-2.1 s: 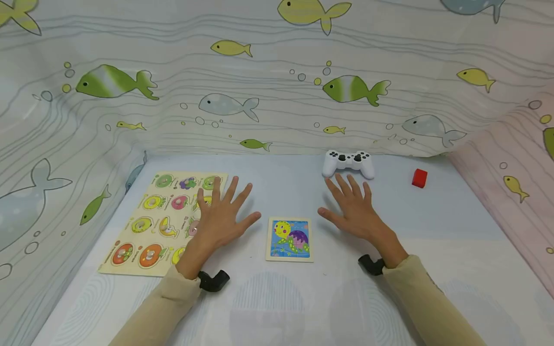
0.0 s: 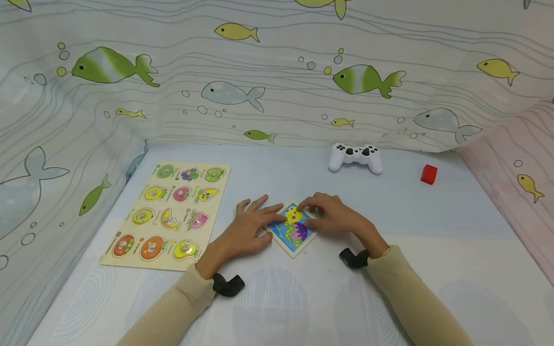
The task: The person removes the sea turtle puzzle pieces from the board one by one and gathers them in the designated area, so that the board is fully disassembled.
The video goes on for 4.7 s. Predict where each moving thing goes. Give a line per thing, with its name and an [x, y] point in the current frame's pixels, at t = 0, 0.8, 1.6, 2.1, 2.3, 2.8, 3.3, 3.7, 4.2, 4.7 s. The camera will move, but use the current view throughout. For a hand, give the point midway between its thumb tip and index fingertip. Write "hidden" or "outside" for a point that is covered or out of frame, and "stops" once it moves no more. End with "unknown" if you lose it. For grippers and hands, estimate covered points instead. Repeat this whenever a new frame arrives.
blue and yellow corner puzzle piece: [292, 210] [292, 210] [292, 211] [292, 211] [292, 210] [292, 210] [293, 207] [293, 197] [290, 185] [288, 184]
right hand: [297, 219] [292, 212] [291, 212] [291, 211] [290, 210] [288, 208] [287, 210] [288, 195] [285, 182] [283, 185]

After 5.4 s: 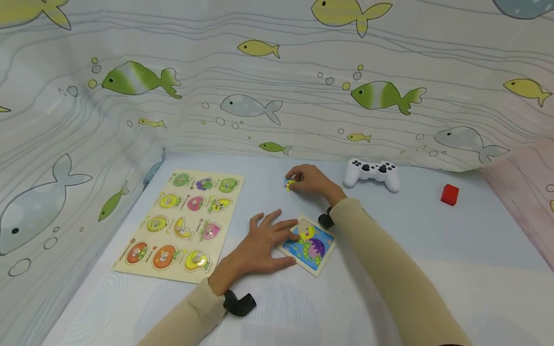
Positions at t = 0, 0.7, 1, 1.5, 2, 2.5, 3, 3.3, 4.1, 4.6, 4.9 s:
right hand: [283, 183] [283, 179] [294, 187] [308, 228] stops

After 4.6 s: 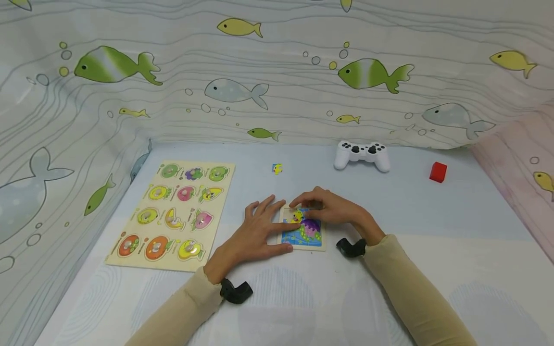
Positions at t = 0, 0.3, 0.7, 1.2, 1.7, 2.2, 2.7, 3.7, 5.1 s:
yellow and blue edge puzzle piece with tabs: [300, 213] [300, 212] [302, 203] [302, 194] [300, 189] [300, 190] [300, 182] [294, 171] [295, 168]
right hand: [294, 212] [296, 211] [299, 202] [299, 192] [297, 187] [296, 190] [296, 181] [290, 170] [294, 165]

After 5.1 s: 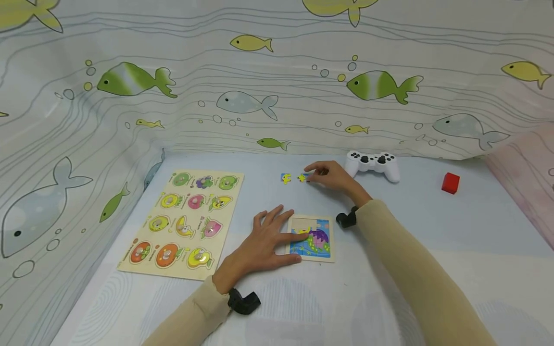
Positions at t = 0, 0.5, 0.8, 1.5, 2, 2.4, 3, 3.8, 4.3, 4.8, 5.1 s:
right hand: [302, 175] [313, 189] [317, 200] [315, 227] [316, 232] [316, 233] [315, 233] [316, 227] [317, 226] [318, 223] [321, 215]

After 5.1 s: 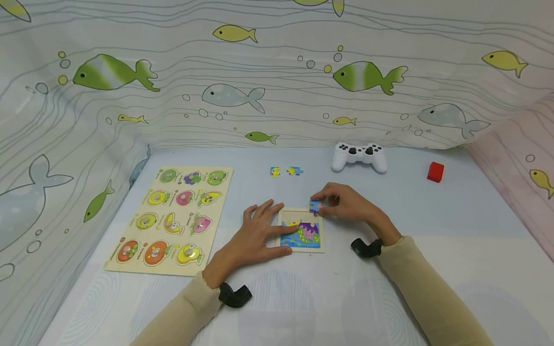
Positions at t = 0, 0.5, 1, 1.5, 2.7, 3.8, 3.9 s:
blue corner puzzle piece: [315, 207] [318, 195] [313, 185] [311, 178] [312, 171] stops
right hand: [310, 207] [314, 195] [309, 185] [307, 177] [309, 169] [296, 222] [294, 226]

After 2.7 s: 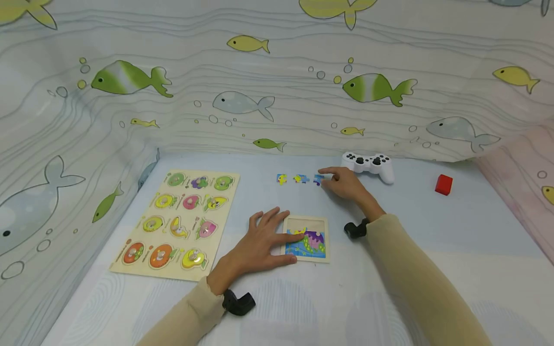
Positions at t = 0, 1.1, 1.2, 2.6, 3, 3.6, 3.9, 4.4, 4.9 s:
mostly blue edge puzzle piece with yellow patch: [293, 233] [293, 233] [293, 233] [296, 242] [297, 241] [296, 240] [296, 239] [295, 233] [284, 210]
right hand: [316, 178] [301, 231] [300, 234] [295, 243] [296, 242] [293, 242] [292, 241] [293, 233] [282, 208]

